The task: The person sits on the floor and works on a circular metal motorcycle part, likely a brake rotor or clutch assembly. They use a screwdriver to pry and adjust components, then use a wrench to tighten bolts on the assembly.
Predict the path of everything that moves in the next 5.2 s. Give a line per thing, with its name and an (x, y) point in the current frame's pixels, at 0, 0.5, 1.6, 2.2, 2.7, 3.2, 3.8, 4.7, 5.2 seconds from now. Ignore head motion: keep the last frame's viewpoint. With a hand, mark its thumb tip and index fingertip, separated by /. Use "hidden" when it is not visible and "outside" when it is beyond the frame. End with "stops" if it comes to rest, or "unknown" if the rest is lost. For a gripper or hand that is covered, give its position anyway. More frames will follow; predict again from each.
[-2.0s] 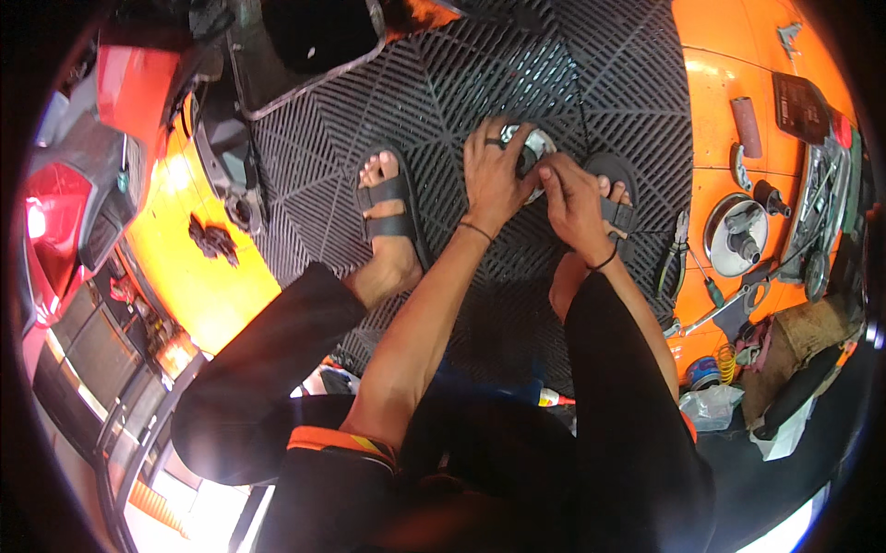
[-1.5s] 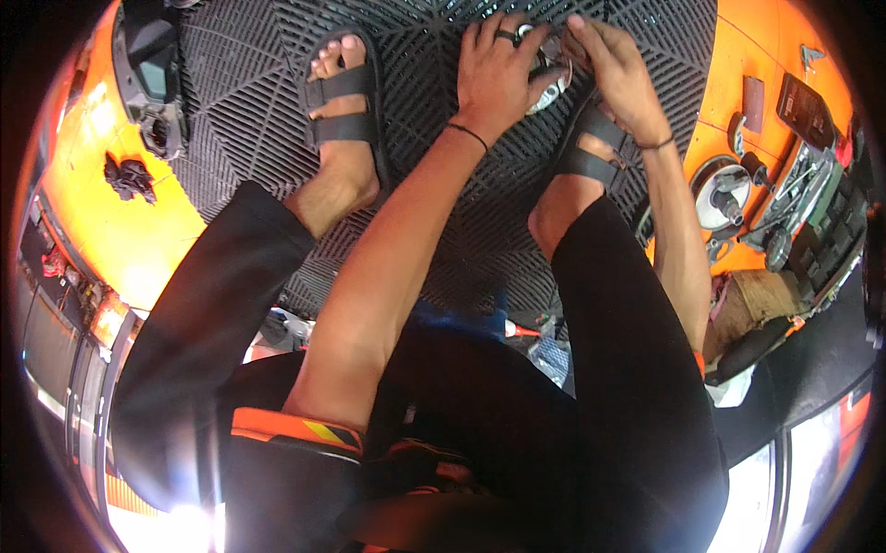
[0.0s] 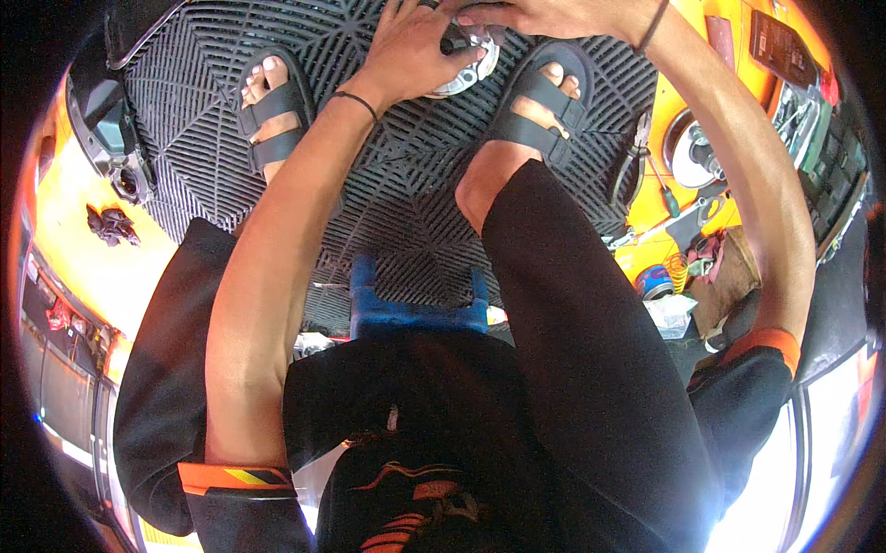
round metal clutch plate: (458, 53) (457, 50) (448, 54) (418, 53) (421, 51) (415, 47) (414, 45) (424, 53) (439, 46)
curved metal clutch shoe: (478, 19) hidden (619, 97) (698, 199) hidden hidden (687, 68) stops
left hand: (474, 53)/outside (473, 51)/outside (476, 63)/(477, 13) (426, 89)/(445, 4) (439, 71)/outside (437, 70)/outside (434, 66)/outside (409, 57)/(374, 24) (599, 110)/(593, 91)
right hand: (470, 20)/(477, 20) (534, 37)/(511, 20) (589, 67)/(579, 61) (695, 189)/(719, 197) (694, 116)/(722, 119) (653, 46)/(678, 36) (738, 189)/(753, 195) (748, 192)/(757, 197) (621, 120)/(639, 74)

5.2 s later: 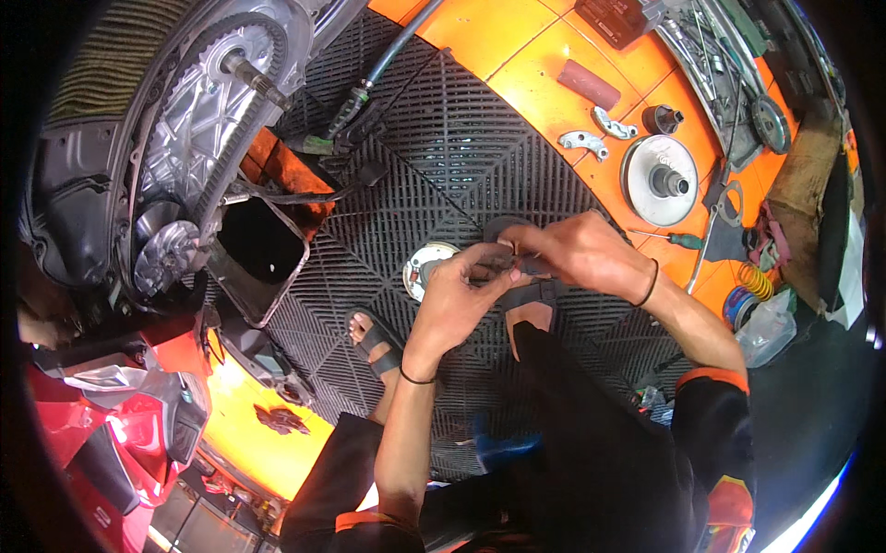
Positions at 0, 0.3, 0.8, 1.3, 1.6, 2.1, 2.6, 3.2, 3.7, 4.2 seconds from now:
small thin metal pin: (523, 268) (523, 264) (523, 258) (522, 252) (526, 220) (469, 299) hidden hidden hidden hidden
left hand: (512, 271)/(510, 255) (487, 305)/(488, 296) (442, 266)/(443, 263) (446, 263)/(445, 260) (453, 269)/(439, 260) (451, 263)/(436, 254) (446, 271)/(429, 263) (451, 269)/(425, 262) (452, 261)/(423, 245) (450, 258)/(423, 243)
right hand: (531, 263)/(511, 231) (501, 296)/(471, 283) (529, 296)/(516, 271) (527, 254)/(523, 246) (518, 228)/(510, 235) (473, 299)/(452, 282) (450, 304)/(424, 288) (462, 304)/(439, 274) (462, 298)/(437, 268) (472, 288)/(450, 257)

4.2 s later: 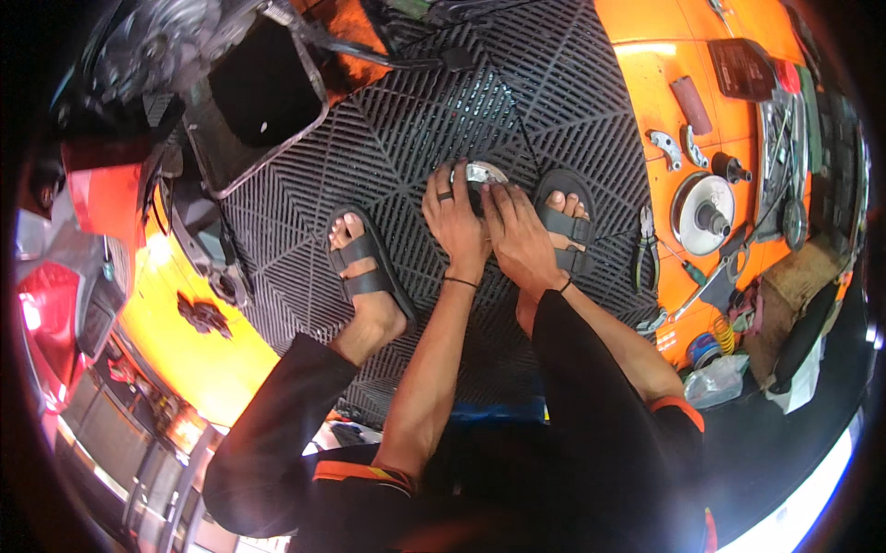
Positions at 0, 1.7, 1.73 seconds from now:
left hand: (483, 188)/(461, 161) (499, 200)/(473, 163) (500, 202)/(474, 165)
right hand: (498, 230)/(491, 188) (508, 205)/(505, 189) (508, 206)/(506, 190)

